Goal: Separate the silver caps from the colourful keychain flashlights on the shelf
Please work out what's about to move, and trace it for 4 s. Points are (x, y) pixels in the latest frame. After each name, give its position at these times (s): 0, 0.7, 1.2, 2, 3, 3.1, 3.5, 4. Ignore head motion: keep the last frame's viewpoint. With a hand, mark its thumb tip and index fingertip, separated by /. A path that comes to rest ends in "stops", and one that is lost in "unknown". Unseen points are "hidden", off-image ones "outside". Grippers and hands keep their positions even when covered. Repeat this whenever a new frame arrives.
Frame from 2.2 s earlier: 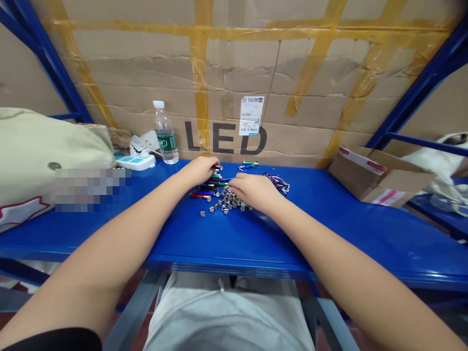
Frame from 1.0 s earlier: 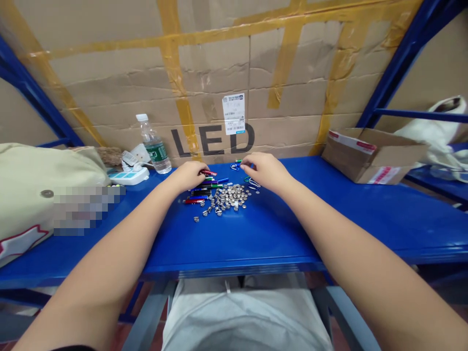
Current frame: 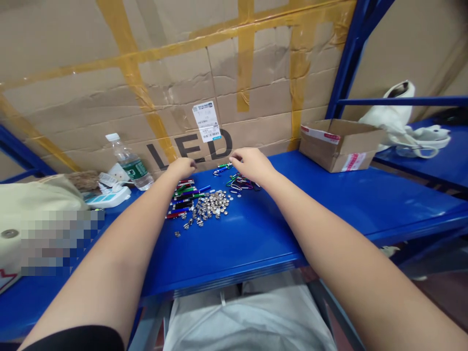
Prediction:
blue keychain flashlight: (221, 171) (225, 158) (194, 163) (207, 176) hidden hidden hidden hidden
right hand: (232, 159)/(231, 164) (226, 165)/(227, 168) (204, 186)/(203, 183) (213, 176)/(213, 176) (210, 182)/(212, 182) (209, 184)/(210, 183) (206, 183)/(218, 188) (209, 183)/(218, 189)

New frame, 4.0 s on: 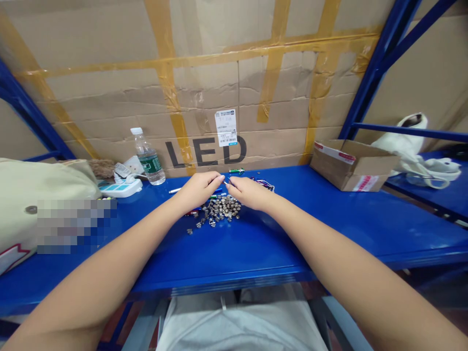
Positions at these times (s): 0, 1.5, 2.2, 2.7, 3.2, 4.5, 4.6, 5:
blue keychain flashlight: hidden (226, 187) (222, 184) (222, 184) (224, 184) (200, 183) stops
left hand: (224, 178)/(219, 189) (227, 190)/(225, 186) (231, 184)/(227, 187) (230, 184)/(225, 189) (228, 179)/(225, 192) (196, 185)/(202, 182) stops
right hand: (226, 185)/(234, 192) (227, 173)/(236, 192) (229, 171)/(236, 190) (230, 174)/(234, 189) (226, 175)/(229, 187) (217, 201)/(210, 203) (216, 201)/(208, 204) (218, 190)/(211, 192)

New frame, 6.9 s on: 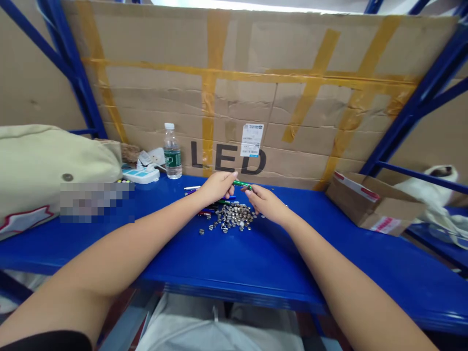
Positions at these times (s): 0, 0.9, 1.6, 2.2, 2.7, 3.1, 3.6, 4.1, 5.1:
left hand: (237, 174)/(236, 187) (242, 185)/(237, 192) (243, 193)/(244, 190) (241, 190)/(240, 192) (239, 180)/(230, 187) (237, 179)/(228, 187) (236, 179)/(227, 188) (237, 180)/(228, 189) (234, 195)/(235, 193)
right hand: (245, 191)/(244, 196) (248, 196)/(249, 193) (253, 188)/(256, 185) (252, 191)/(251, 189) (250, 191)/(248, 180) (246, 191)/(242, 185) (246, 194)/(242, 184) (241, 198)/(237, 189) (247, 198)/(246, 202)

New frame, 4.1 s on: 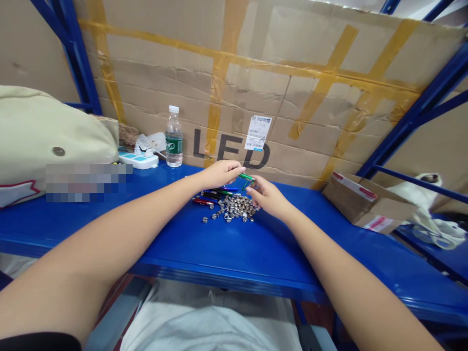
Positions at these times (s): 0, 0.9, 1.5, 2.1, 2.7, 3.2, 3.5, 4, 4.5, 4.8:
green keychain flashlight: (246, 178) (246, 183) (249, 182) (250, 180) (239, 187) (256, 183) (252, 184) (256, 185) (252, 185) (252, 184)
left hand: (245, 170)/(235, 178) (240, 185)/(239, 184) (246, 188)/(248, 182) (248, 185)/(247, 190) (242, 184)/(240, 186) (253, 185)/(252, 183) (251, 173)/(241, 187) (260, 187)/(244, 196) (255, 177)/(247, 193) (255, 186)/(248, 191)
right hand: (247, 189)/(243, 179) (251, 189)/(251, 194) (256, 184)/(254, 186) (257, 184)/(254, 184) (269, 183)/(268, 186) (259, 172)/(264, 190) (258, 173)/(262, 192) (263, 172)/(267, 190) (257, 172)/(260, 190) (260, 172)/(263, 191)

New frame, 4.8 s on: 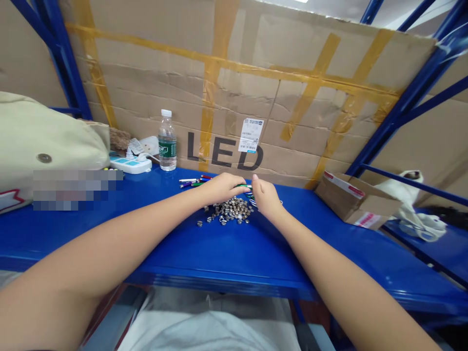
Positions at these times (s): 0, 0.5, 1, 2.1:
green keychain flashlight: (245, 186) (228, 192) (220, 178) (212, 178)
left hand: (248, 188)/(242, 193) (230, 196)/(232, 196) (215, 178)/(220, 177) (211, 175)/(215, 177)
right hand: (252, 174)/(256, 192) (248, 181)/(257, 195) (243, 190)/(247, 193) (232, 203)/(227, 201)

